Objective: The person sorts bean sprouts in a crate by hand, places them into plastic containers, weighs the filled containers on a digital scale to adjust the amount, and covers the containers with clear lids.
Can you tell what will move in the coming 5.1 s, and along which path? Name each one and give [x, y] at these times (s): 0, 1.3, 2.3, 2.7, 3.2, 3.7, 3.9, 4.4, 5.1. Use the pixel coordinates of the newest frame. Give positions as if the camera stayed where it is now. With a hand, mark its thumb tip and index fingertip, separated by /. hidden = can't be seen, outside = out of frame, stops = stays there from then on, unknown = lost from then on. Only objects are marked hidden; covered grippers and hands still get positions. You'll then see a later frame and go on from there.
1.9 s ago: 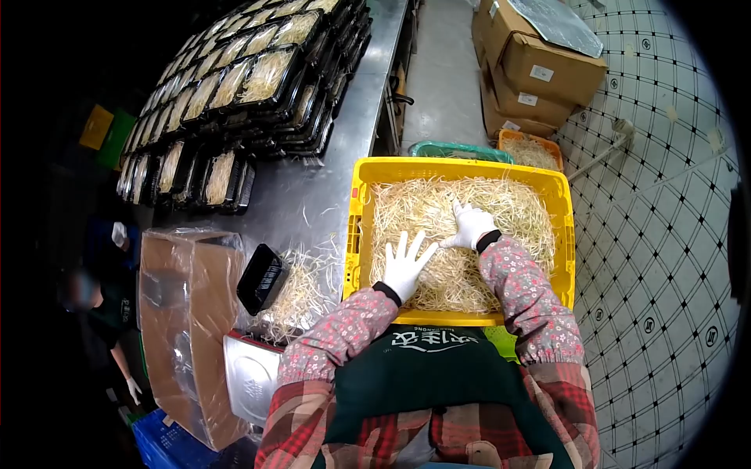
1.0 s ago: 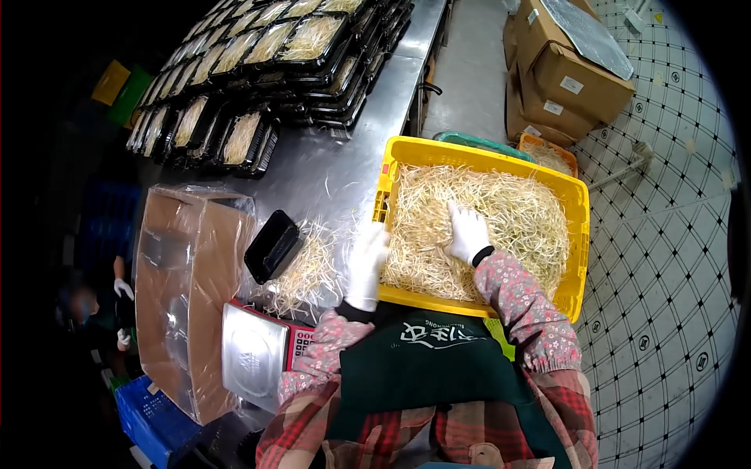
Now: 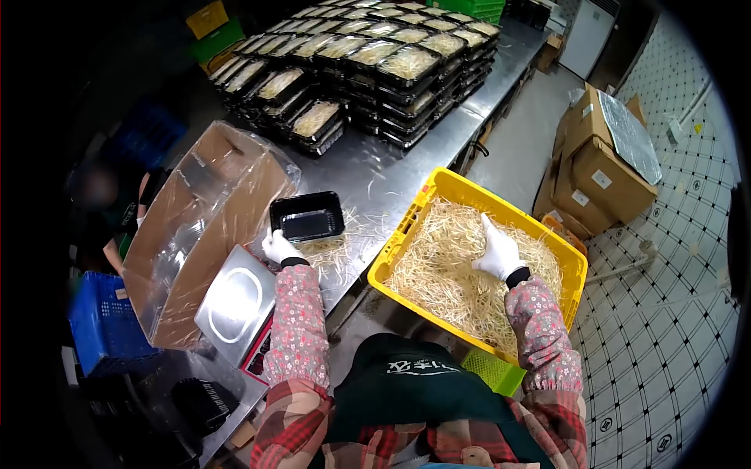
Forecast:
black plastic tray: [307, 217] [226, 292] [226, 287] [226, 279] [226, 284] [214, 291] [225, 292] [228, 285] [224, 285]
bunch of bean sprouts: [466, 244] [218, 293] [224, 280] [224, 276] [228, 277] [213, 294] [225, 290] [228, 285] [229, 279]
left hand: [280, 229]/[273, 226] [217, 305]/[200, 291] [230, 284]/[218, 273] [234, 288]/[207, 273] [242, 290]/[218, 272] [197, 300]/[182, 290] [227, 293]/[214, 280] [216, 296]/[202, 283] [237, 288]/[219, 270]
right hand: [475, 263]/[487, 213] [233, 279]/[210, 264] [245, 250]/[249, 245] [317, 244]/[306, 214] [311, 219]/[315, 210] [220, 288]/[216, 280] [235, 289]/[219, 274] [279, 230]/[280, 217] [259, 273]/[257, 268]

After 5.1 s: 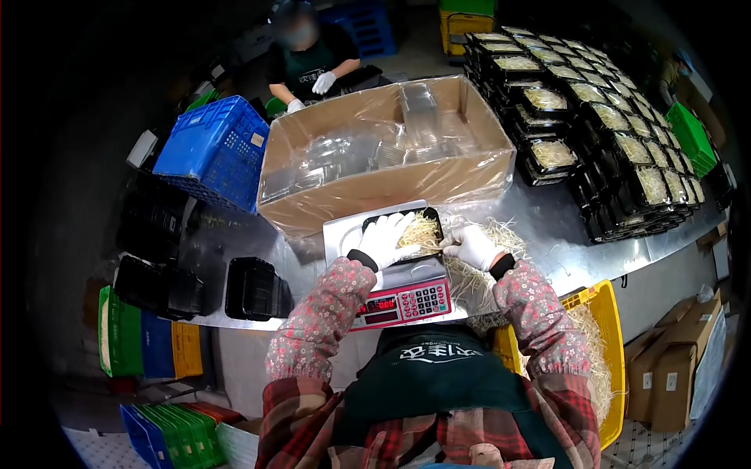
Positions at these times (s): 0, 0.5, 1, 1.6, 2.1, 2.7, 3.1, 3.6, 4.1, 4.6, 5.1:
clear plastic lid: hidden hidden hidden hidden hidden [427, 114] [425, 114] [383, 189] [398, 234] stops
bunch of bean sprouts: [414, 234] [407, 236] [401, 235] [404, 233] [404, 230] [415, 229] [411, 225] [395, 232] [401, 237] stops
left hand: [419, 250]/[409, 218] [386, 238]/[392, 224] [368, 233]/[374, 216] [401, 232]/[399, 214] [406, 236]/[404, 223] [408, 230]/[407, 218] [401, 226]/[395, 207] [356, 226]/[336, 197] [364, 217]/[357, 218] [370, 226]/[371, 222] [369, 229]/[368, 229]
right hand: [446, 253]/[446, 246] [439, 261]/[437, 260] [433, 240]/[438, 230] [411, 237]/[409, 212] [401, 230]/[411, 209] [423, 146]/[429, 144] [448, 110]/[444, 112] [436, 202]/[425, 173] [425, 211]/[427, 202] [423, 206]/[427, 210] [432, 214]/[435, 218]

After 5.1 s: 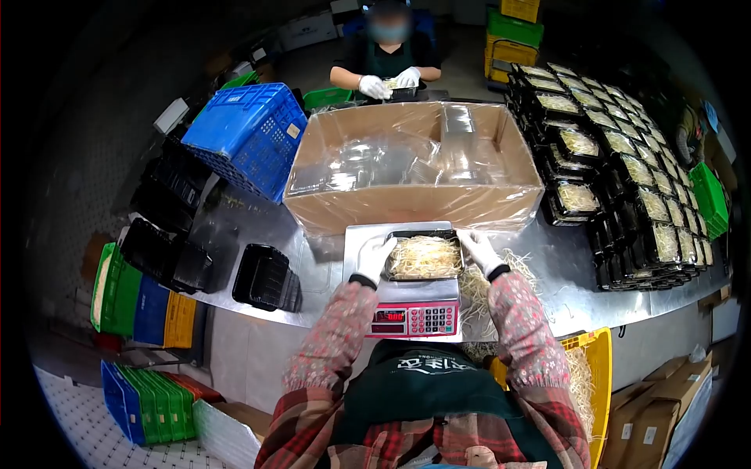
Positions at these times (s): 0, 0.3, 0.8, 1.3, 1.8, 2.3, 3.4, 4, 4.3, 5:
black plastic tray: [424, 256] [423, 254] [420, 250] [425, 255] [567, 205] [584, 187] stops
black plastic tray: [261, 277] [261, 277] [261, 277] [261, 277] [261, 277] [261, 277] [374, 185] [523, 273] stops
clear plastic lid: [424, 254] [423, 253] [420, 250] [424, 255] [567, 205] [585, 186] stops
bunch of bean sprouts: [424, 257] [423, 255] [413, 252] [425, 256] [568, 204] [585, 185] stops
left hand: [393, 241]/[391, 241] [389, 274]/[389, 270] [419, 270]/[437, 275] [417, 271]/[420, 281] [437, 275]/[439, 278] [370, 272]/[362, 264] [379, 227]/[376, 225] [535, 363]/[564, 349] [525, 424]/[555, 427] [550, 433]/[543, 420]
right hand: [456, 238]/[458, 242] [458, 268]/[463, 268] [401, 228]/[412, 203] [426, 233]/[428, 236] [584, 214]/[581, 211] [593, 204]/[585, 207] [434, 313]/[447, 287] [525, 452]/[547, 459] [570, 439]/[595, 440] [592, 432]/[591, 434]

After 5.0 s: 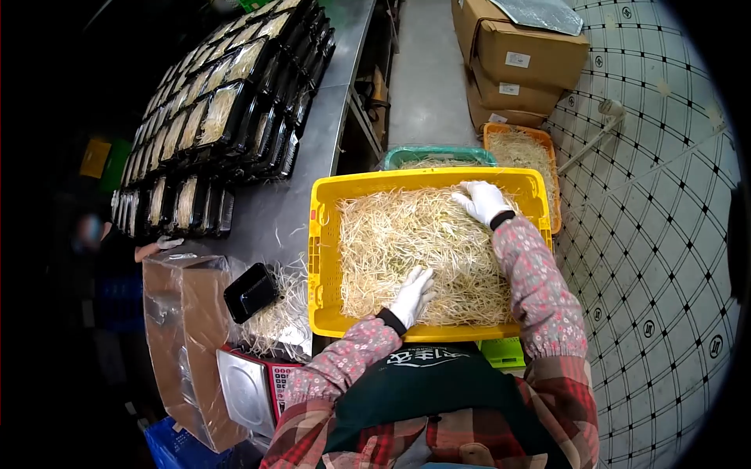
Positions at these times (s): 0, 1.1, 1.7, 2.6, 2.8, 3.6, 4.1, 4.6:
bunch of bean sprouts: hidden hidden hidden [432, 211] [434, 204] [393, 265] [385, 272] [366, 253]
left hand: [428, 272]/[421, 266] [396, 248]/[422, 243] [383, 237]/[409, 238] [383, 316]/[388, 301] [342, 283]/[347, 269] [370, 260]/[376, 256] [352, 270]/[354, 259] [375, 267]/[385, 261]
right hand: [453, 194]/[463, 187] [417, 254]/[443, 228] [418, 309]/[427, 271] [449, 230]/[448, 197] [440, 229]/[453, 199] [399, 256]/[402, 243] [410, 255]/[431, 226] [360, 244]/[372, 234]

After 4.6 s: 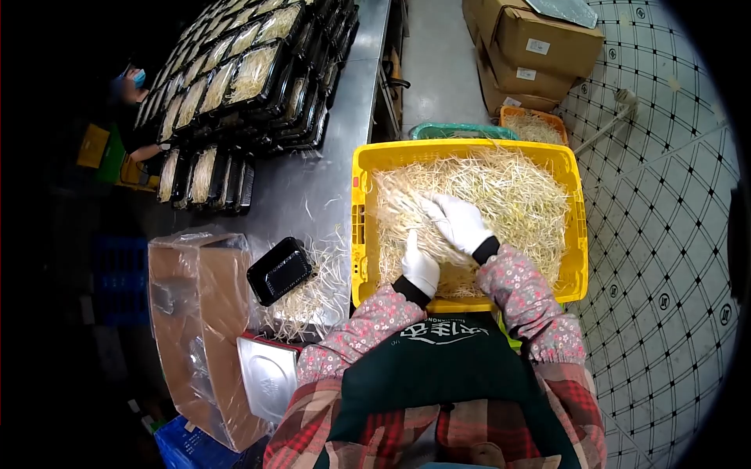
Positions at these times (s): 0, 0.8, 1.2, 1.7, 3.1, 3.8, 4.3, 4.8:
black plastic tray: [279, 271] [279, 271] [279, 271] [279, 271] [279, 271] [280, 269] [293, 280] [271, 335]
bunch of bean sprouts: [417, 220] [439, 266] [443, 252] [439, 257] [428, 243] [434, 239] [440, 236] [286, 318]
left hand: [421, 237]/[427, 232] [429, 296]/[420, 242] [427, 275]/[417, 254] [425, 293]/[440, 254] [400, 239]/[409, 236] [255, 286]/[246, 297] [263, 298]/[260, 299] [281, 340]/[247, 333]
right hand: [424, 207]/[429, 198] [454, 293]/[455, 239] [471, 250]/[457, 227] [450, 258]/[438, 209] [430, 262]/[442, 213] [447, 251]/[446, 195] [454, 253]/[447, 205] [294, 316]/[280, 304]

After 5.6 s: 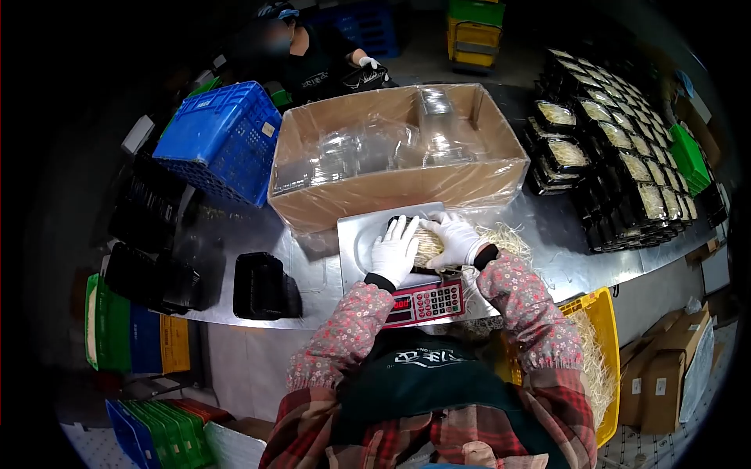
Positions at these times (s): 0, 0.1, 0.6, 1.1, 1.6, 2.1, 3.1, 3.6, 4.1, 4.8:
black plastic tray: [420, 244] [425, 244] [425, 241] [424, 239] [426, 239] [429, 237] [426, 238] [415, 228] stops
bunch of bean sprouts: [426, 244] [435, 244] [436, 239] [424, 239] [435, 238] [431, 238] [440, 238] [427, 227] stops
left hand: [416, 243]/[415, 219] [417, 243]/[415, 221] [414, 242]/[408, 221] [351, 207]/[352, 196] [437, 251]/[423, 220] [420, 266]/[402, 223] [438, 240]/[435, 220] [426, 230]/[419, 214] [429, 238]/[424, 218] [436, 239]/[423, 211]
right hand: [433, 265]/[424, 220] [458, 261]/[448, 224] [486, 223]/[487, 214] [470, 234]/[477, 183] [455, 235]/[458, 235] [497, 250]/[495, 228] [458, 249]/[453, 223] [492, 245]/[494, 242] [454, 259]/[456, 257] [449, 144]/[451, 136]

